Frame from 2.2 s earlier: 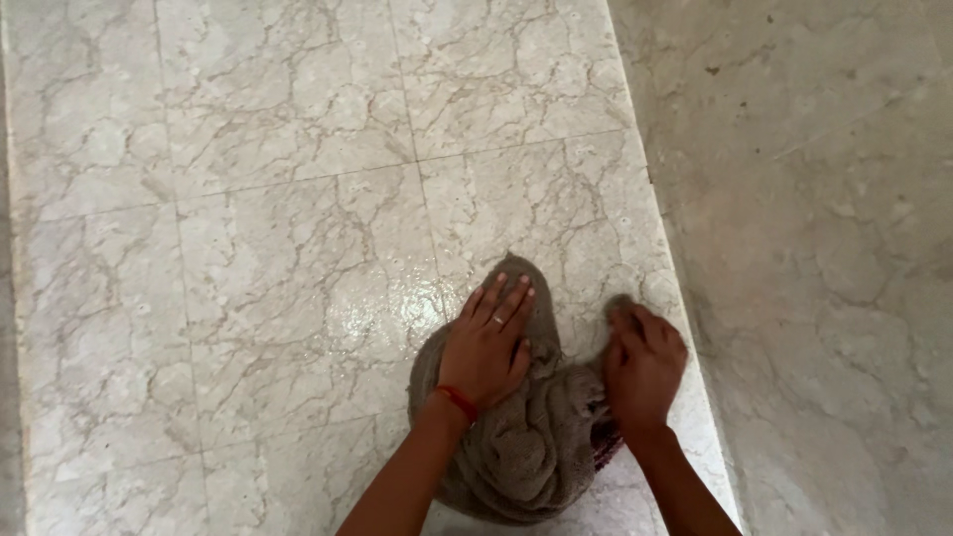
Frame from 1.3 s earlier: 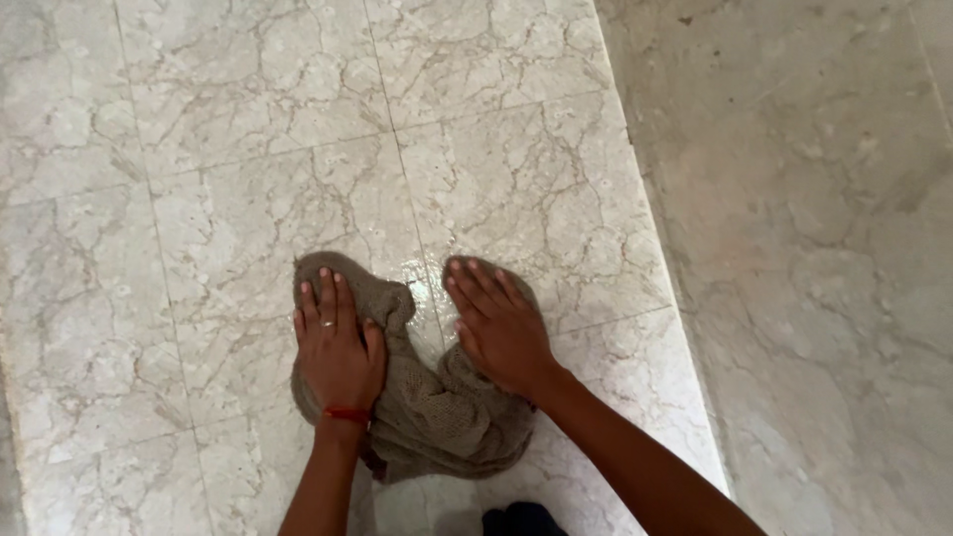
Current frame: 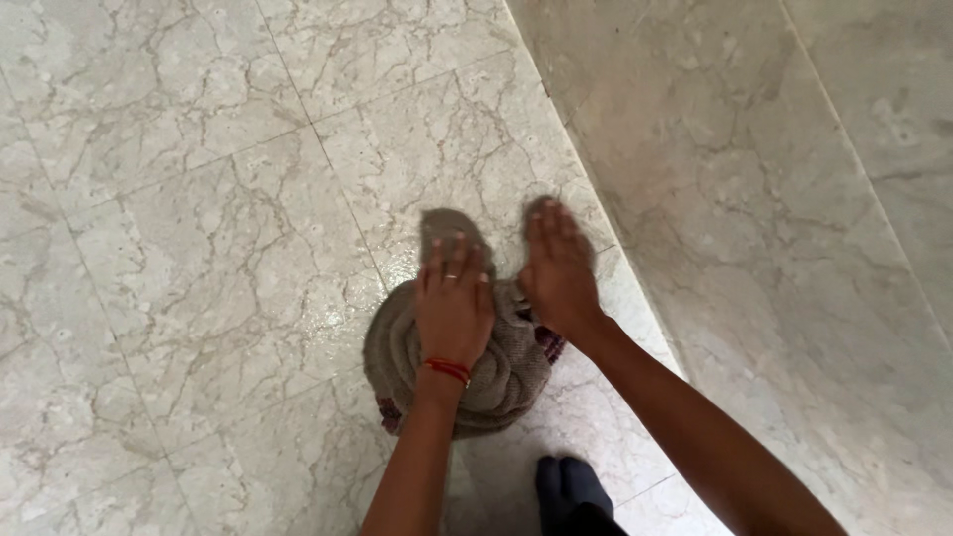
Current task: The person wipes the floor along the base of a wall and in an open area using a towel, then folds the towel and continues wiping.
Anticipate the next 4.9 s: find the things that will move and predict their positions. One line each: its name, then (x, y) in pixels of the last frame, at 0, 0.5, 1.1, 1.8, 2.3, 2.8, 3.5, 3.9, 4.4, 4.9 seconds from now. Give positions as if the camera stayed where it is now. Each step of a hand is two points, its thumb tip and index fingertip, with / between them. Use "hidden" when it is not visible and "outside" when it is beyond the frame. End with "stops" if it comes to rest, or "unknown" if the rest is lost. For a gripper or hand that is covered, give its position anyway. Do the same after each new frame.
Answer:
brown towel with maroon stripe: (476, 339) (495, 338) (495, 353) (504, 389) (521, 375) (490, 369) (466, 391) (500, 391) (451, 347) (439, 384)
left hand: (483, 272)/(477, 244) (492, 276)/(493, 243) (497, 280)/(508, 240) (494, 335)/(490, 295) (494, 283)/(482, 244) (485, 315)/(492, 282) (424, 356)/(401, 328) (497, 343)/(497, 303) (418, 262)/(412, 223) (417, 331)/(409, 295)
right hand: (529, 265)/(539, 211) (539, 219)/(548, 173) (537, 254)/(574, 219) (519, 305)/(506, 278) (561, 309)/(554, 281) (549, 272)/(538, 253) (424, 322)/(407, 289) (522, 309)/(509, 280) (479, 245)/(468, 207) (435, 309)/(412, 280)

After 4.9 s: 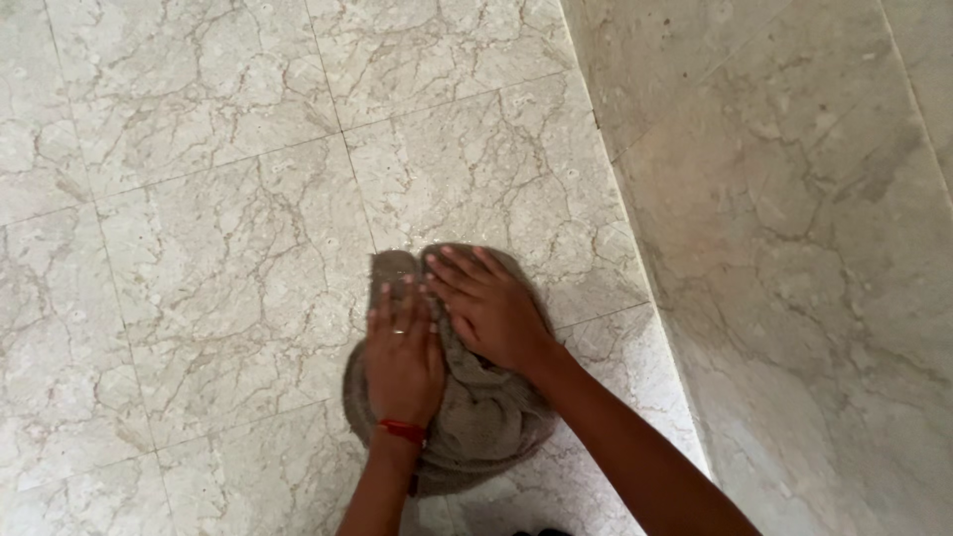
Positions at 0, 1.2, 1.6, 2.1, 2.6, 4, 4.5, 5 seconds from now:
brown towel with maroon stripe: (454, 380) (426, 337) (485, 341) (464, 255) (471, 333) (477, 314) (496, 319) (484, 308)
left hand: (433, 324)/(425, 285) (385, 273)/(370, 238) (488, 269)/(501, 224) (437, 166)/(434, 127) (429, 300)/(414, 268) (430, 268)/(398, 230) (432, 273)/(401, 234) (453, 270)/(415, 223)
right hand: (453, 301)/(430, 270) (422, 246)/(400, 217) (520, 244)/(530, 205) (474, 166)/(465, 125) (418, 213)/(395, 209) (455, 164)/(479, 117) (523, 140)/(535, 96) (456, 189)/(457, 140)

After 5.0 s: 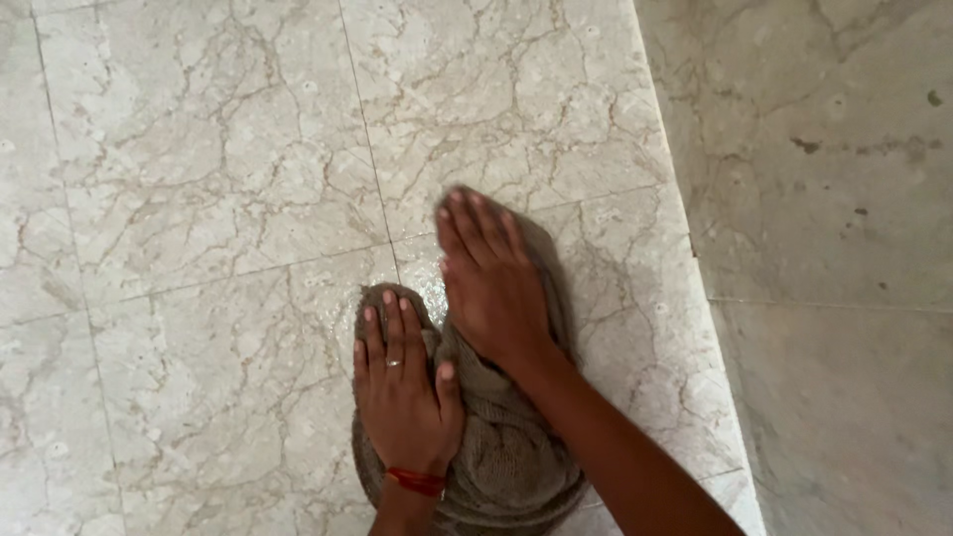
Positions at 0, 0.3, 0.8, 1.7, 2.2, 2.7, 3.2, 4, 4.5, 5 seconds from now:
brown towel with maroon stripe: (479, 395) (492, 374) (537, 400) (521, 470) (505, 462) (505, 445) (491, 477) (516, 478) (505, 501) (489, 499)
left hand: (444, 353)/(403, 301) (463, 355)/(412, 307) (499, 360)/(449, 308) (458, 380)/(428, 333) (455, 377)/(427, 332) (441, 375)/(412, 331) (415, 355)/(383, 313) (448, 372)/(422, 327) (449, 369)/(425, 322) (447, 362)/(419, 317)
right hand: (447, 260)/(447, 207) (493, 179)/(496, 131) (602, 197)/(629, 159) (610, 340)/(632, 295) (535, 307)/(556, 254) (574, 283)/(596, 238) (582, 375)/(620, 330) (612, 358)/(637, 313) (605, 452)/(602, 405) (591, 460)/(576, 424)

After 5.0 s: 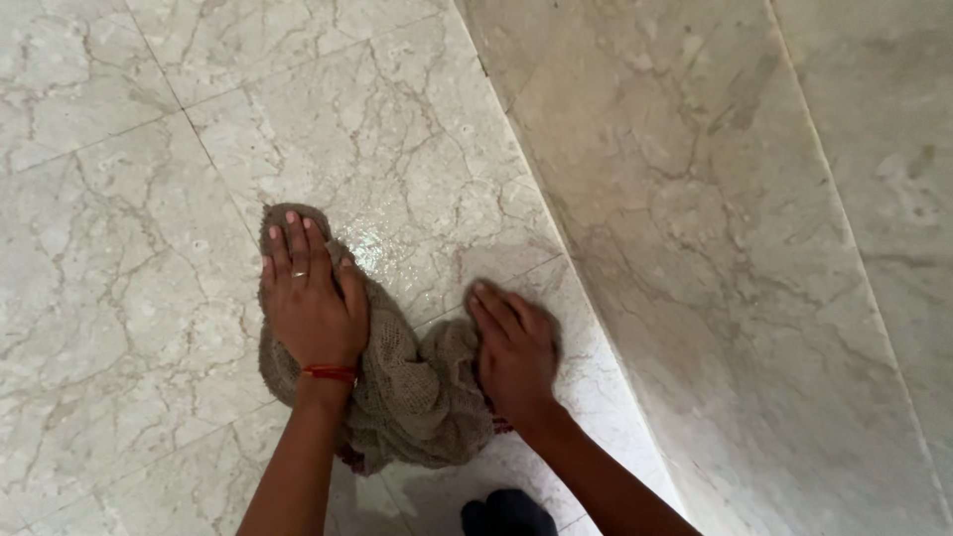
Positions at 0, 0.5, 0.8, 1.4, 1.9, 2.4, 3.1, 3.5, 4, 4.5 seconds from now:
brown towel with maroon stripe: (399, 372) (400, 376) (402, 370) (400, 365) (472, 345) (394, 306) (436, 325) (362, 309) (144, 226) outside
left hand: (343, 259)/(310, 220) (337, 261)/(301, 222) (333, 259)/(298, 221) (332, 256)/(297, 216) (482, 271)/(483, 223) (349, 227)/(327, 184) (397, 252)/(400, 212) (273, 203)/(269, 193) outside (44, 259)/(7, 110)
right hand: (490, 331)/(473, 301) (492, 310)/(476, 298) (497, 274)/(486, 259) (478, 289)/(468, 244) (501, 232)/(499, 184) (363, 196)/(336, 157) (430, 204)/(406, 169) (337, 301)/(332, 243) (198, 221)/(129, 112) unknown

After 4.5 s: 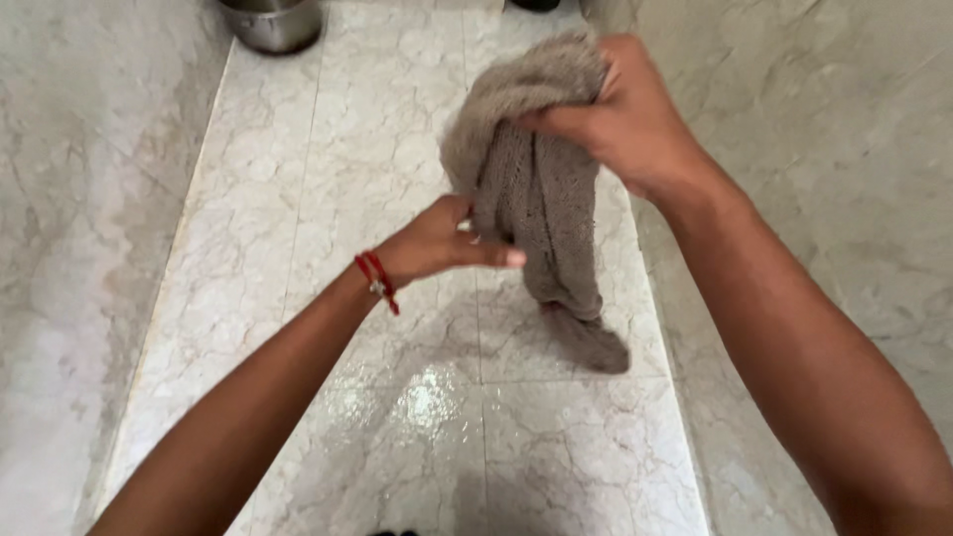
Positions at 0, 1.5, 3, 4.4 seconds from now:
brown towel with maroon stripe: (539, 186) outside (454, 240) (461, 237)
left hand: (516, 243)/(513, 194) outside (380, 208)/(393, 194) (400, 185)/(415, 188)
right hand: (530, 111)/(516, 88) outside (536, 257)/(530, 201) (526, 181)/(538, 170)

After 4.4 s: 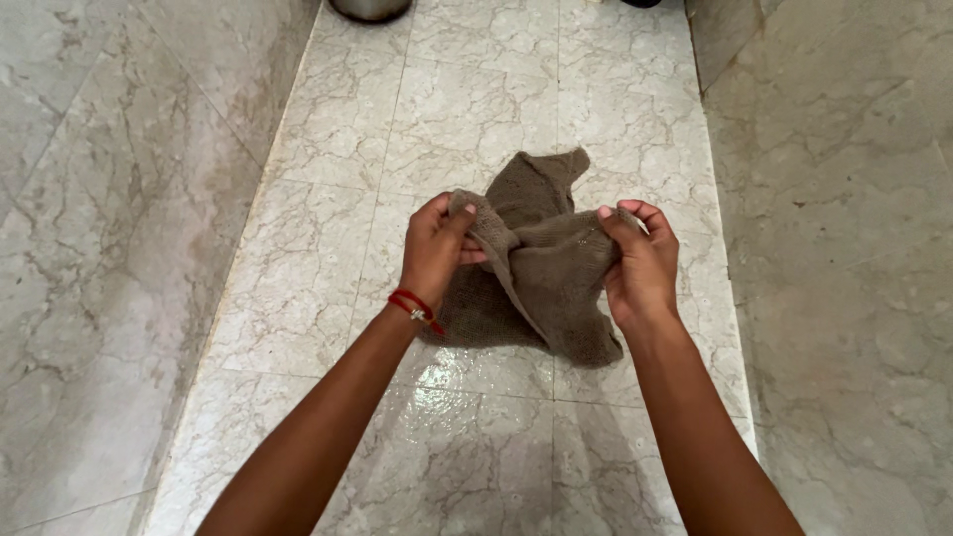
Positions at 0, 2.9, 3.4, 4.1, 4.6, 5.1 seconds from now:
brown towel with maroon stripe: (529, 261) (490, 203) (474, 253) (451, 232) (451, 312) (448, 301)
left hand: (472, 204)/(484, 208) (223, 267)/(299, 260) (368, 198)/(375, 195) (407, 345)/(427, 312) (378, 433)/(408, 424) (365, 245)/(369, 214)
right hand: (601, 209)/(613, 199) outside/(926, 198) (587, 187)/(580, 187) (528, 331)/(513, 314) (561, 392)/(555, 391) (515, 260)/(517, 224)

